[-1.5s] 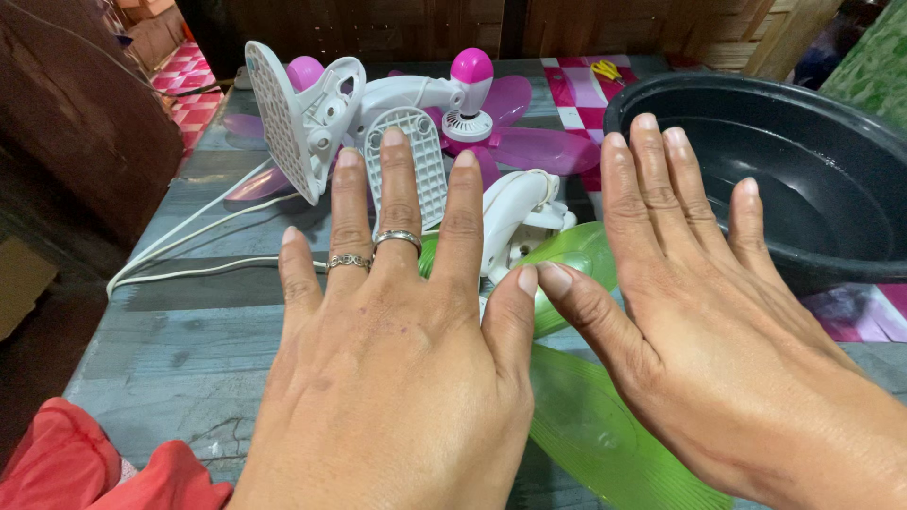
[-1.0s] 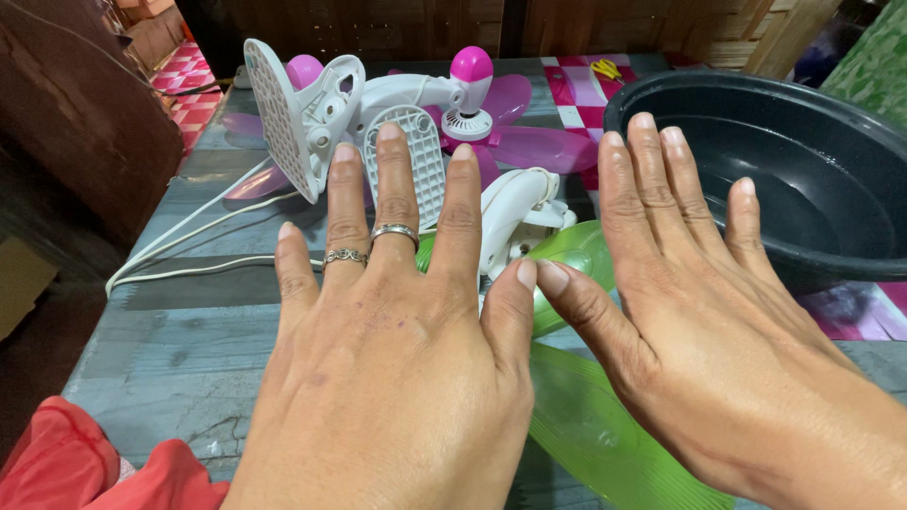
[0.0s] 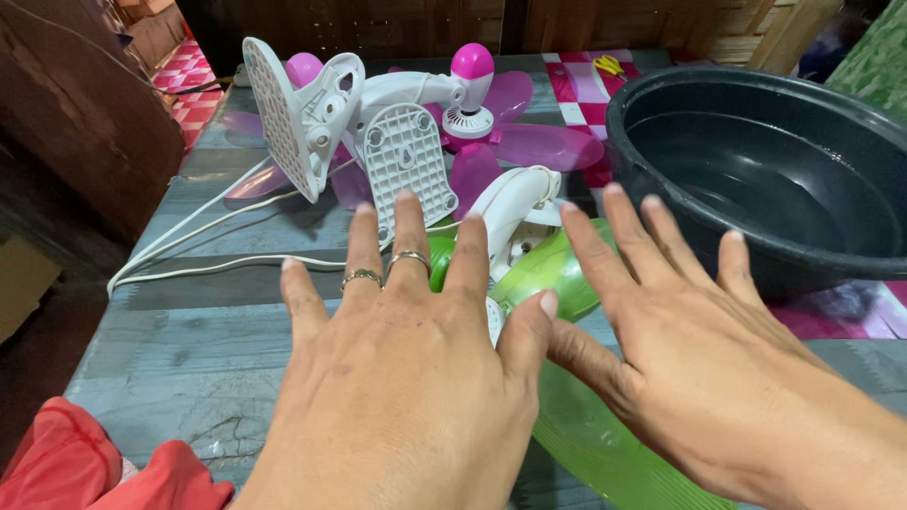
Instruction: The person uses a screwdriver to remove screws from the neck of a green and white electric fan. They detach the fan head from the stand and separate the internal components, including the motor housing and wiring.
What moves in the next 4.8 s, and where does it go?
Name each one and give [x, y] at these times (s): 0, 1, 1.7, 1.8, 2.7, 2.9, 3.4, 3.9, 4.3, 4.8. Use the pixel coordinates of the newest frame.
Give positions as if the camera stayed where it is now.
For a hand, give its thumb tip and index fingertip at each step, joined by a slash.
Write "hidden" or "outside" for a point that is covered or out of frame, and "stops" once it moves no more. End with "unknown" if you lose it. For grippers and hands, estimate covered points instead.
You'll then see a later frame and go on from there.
green and white electric fan: [517, 280] [475, 310] [444, 284] [447, 285] [445, 296] [445, 296] [436, 286] [442, 275] [444, 275] [445, 314]
green-handled screwdriver: hidden hidden [278, 404] [278, 404] [231, 420] [210, 331] [314, 276] [287, 286] [231, 262] [349, 172]
black plastic basin: [772, 173] [771, 162] [774, 172] [778, 174] [747, 186] stops
left hand: [532, 298]/[460, 205] [452, 291]/[417, 268] [422, 239]/[413, 189] [419, 230]/[387, 199] [195, 417]/[211, 402] [218, 361]/[186, 337] [368, 272]/[357, 306] [353, 277]/[328, 318] [310, 260]/[291, 283] [437, 222]/[406, 212]
right hand: [549, 324]/[574, 194] [705, 241]/[710, 199] [736, 249]/[727, 215] [722, 263]/[731, 214] [514, 361]/[508, 307] [489, 358]/[498, 288] [421, 308]/[441, 274] [414, 286]/[438, 272] [416, 230]/[429, 245] [419, 288]/[435, 303]

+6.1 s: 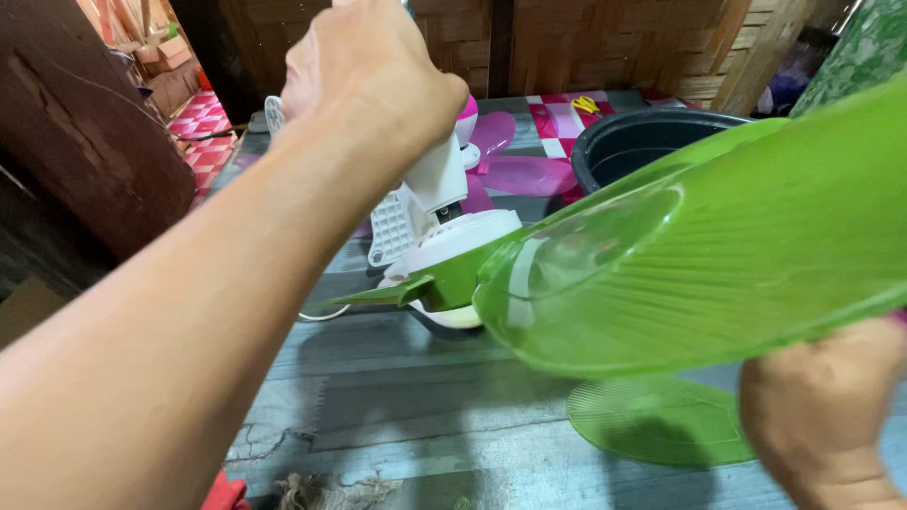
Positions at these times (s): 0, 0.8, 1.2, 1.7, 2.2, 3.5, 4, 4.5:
green and white electric fan: [461, 241] [525, 242] [550, 253] [537, 222] [461, 205] [470, 183] stops
green-handled screwdriver: [407, 7] [461, 7] [476, 12] [380, 104] [348, 260] [436, 289] [445, 295] [444, 289]
left hand: [451, 96]/[366, 41] [497, 109]/[469, 114] [515, 111]/[472, 118] [397, 120]/[397, 179] [375, 246]/[346, 298] [428, 271]/[460, 295] [435, 278]/[447, 291] [434, 272]/[456, 289]
right hand: [791, 300]/[769, 305] [406, 311]/[397, 333] [437, 181]/[430, 169] [478, 180]/[449, 189] [489, 169]/[440, 179] [470, 167]/[434, 185] [465, 171]/[429, 185] [462, 173]/[425, 192]

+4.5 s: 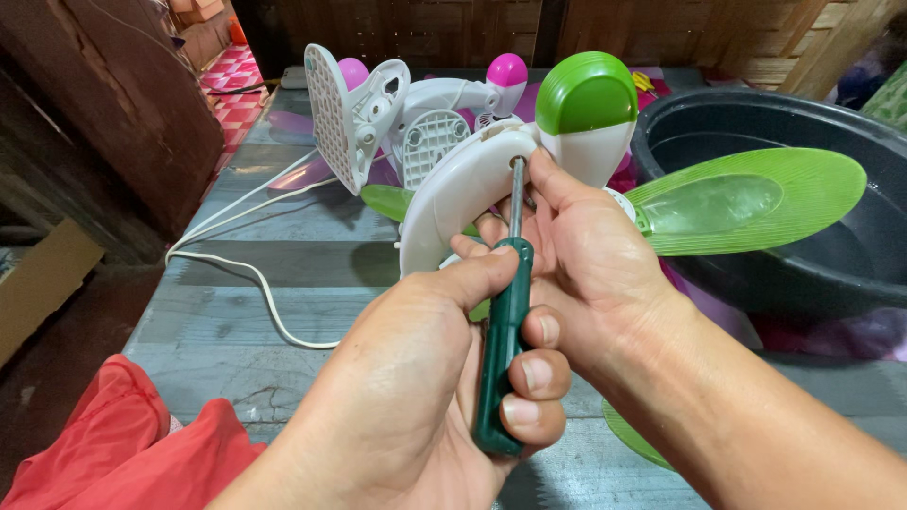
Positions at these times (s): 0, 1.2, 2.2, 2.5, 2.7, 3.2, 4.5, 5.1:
green-handled screwdriver: [510, 280] [513, 268] [503, 233] [503, 215] [507, 210] [539, 218] [513, 225] [502, 222]
left hand: [501, 260]/[524, 281] [514, 231]/[535, 250] [497, 226]/[513, 263] [505, 222]/[523, 256] [547, 218]/[537, 252] [515, 188]/[549, 186] [497, 178]/[517, 199] [478, 165]/[506, 181]
right hand: [534, 148]/[489, 167] [540, 151]/[500, 184] [539, 134]/[487, 144] [530, 131]/[476, 145] [519, 139]/[472, 153] [528, 130]/[505, 195] [528, 128]/[513, 173] [533, 150]/[506, 193]

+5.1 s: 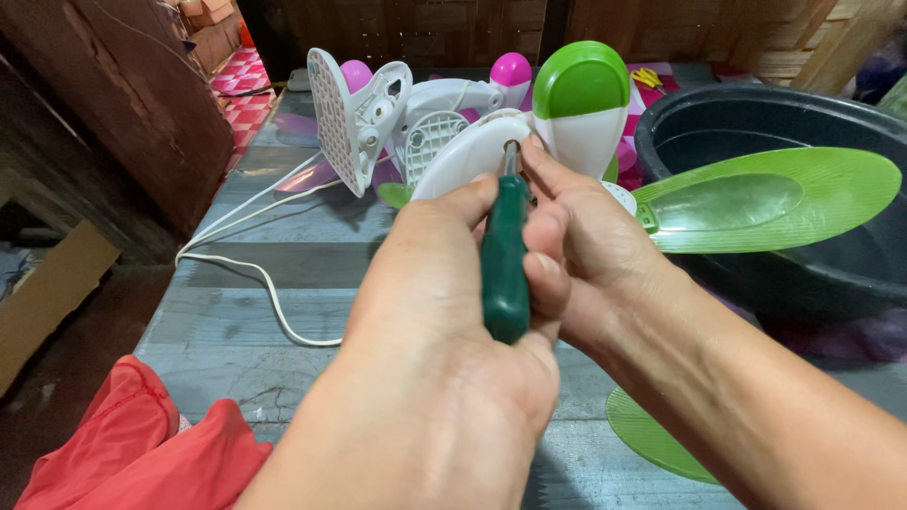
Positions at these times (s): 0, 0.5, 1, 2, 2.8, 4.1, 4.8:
green and white electric fan: [547, 139] [545, 128] [551, 123] [559, 124] [486, 239] [494, 236] [501, 241]
green-handled screwdriver: [507, 220] [519, 203] [513, 145] [543, 199] [605, 255] [650, 217] [639, 215]
left hand: [483, 162]/[512, 179] [506, 147]/[537, 143] [511, 183]/[469, 190] [552, 211]/[538, 190] [501, 161]/[490, 155] [502, 137]/[505, 167] [505, 137]/[508, 162]
right hand: [539, 147]/[512, 190] [532, 117]/[531, 155] [515, 108]/[472, 147] [542, 131]/[507, 145] [542, 158]/[512, 188] [678, 226]/[686, 200] [647, 223]/[645, 198]

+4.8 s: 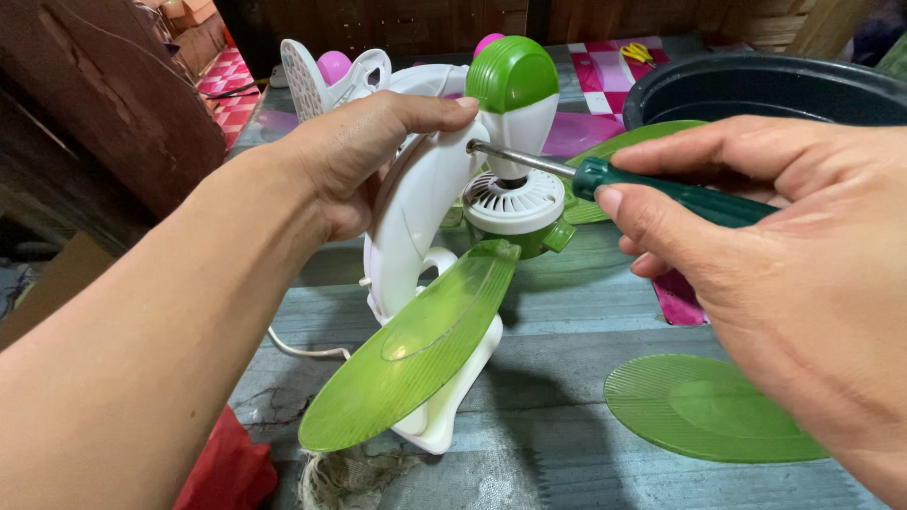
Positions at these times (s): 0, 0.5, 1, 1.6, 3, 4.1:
green-handled screwdriver: [607, 181] [607, 193] [589, 201] [598, 212] [599, 191] [585, 181]
left hand: [471, 109]/[480, 137] [470, 111]/[478, 140] [467, 110]/[475, 143] [473, 108]/[491, 142] [460, 182]/[453, 137] [467, 180]/[460, 138]
right hand: [614, 188]/[613, 163] [608, 205]/[612, 178] [590, 216]/[609, 171] [578, 241]/[604, 215] [589, 218]/[640, 196] [597, 173]/[619, 185]

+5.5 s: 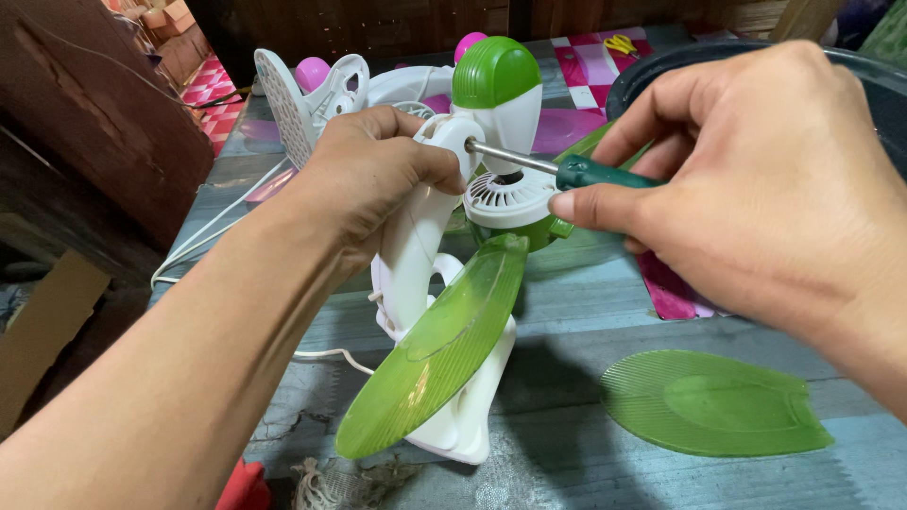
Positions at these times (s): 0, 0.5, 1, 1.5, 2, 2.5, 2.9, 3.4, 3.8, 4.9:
green-handled screwdriver: [584, 174] [601, 171] [589, 192] [583, 212] [599, 159] [571, 222] [565, 180] [575, 204] [532, 182] [591, 176]
left hand: [456, 182]/[448, 144] [458, 185]/[449, 146] [458, 182]/[447, 149] [459, 177]/[450, 144] [459, 181]/[447, 146] [456, 186]/[448, 161] [451, 187]/[446, 161] [443, 191]/[438, 163] [449, 189]/[442, 157] [458, 192]/[449, 161]
right hand: [576, 202]/[622, 176] [585, 208]/[627, 174] [562, 213]/[605, 189] [574, 169]/[582, 229] [594, 185]/[619, 164] [580, 188]/[556, 236] [601, 194]/[611, 214] [590, 185]/[568, 227] [571, 196]/[597, 214] [590, 214]/[599, 164]

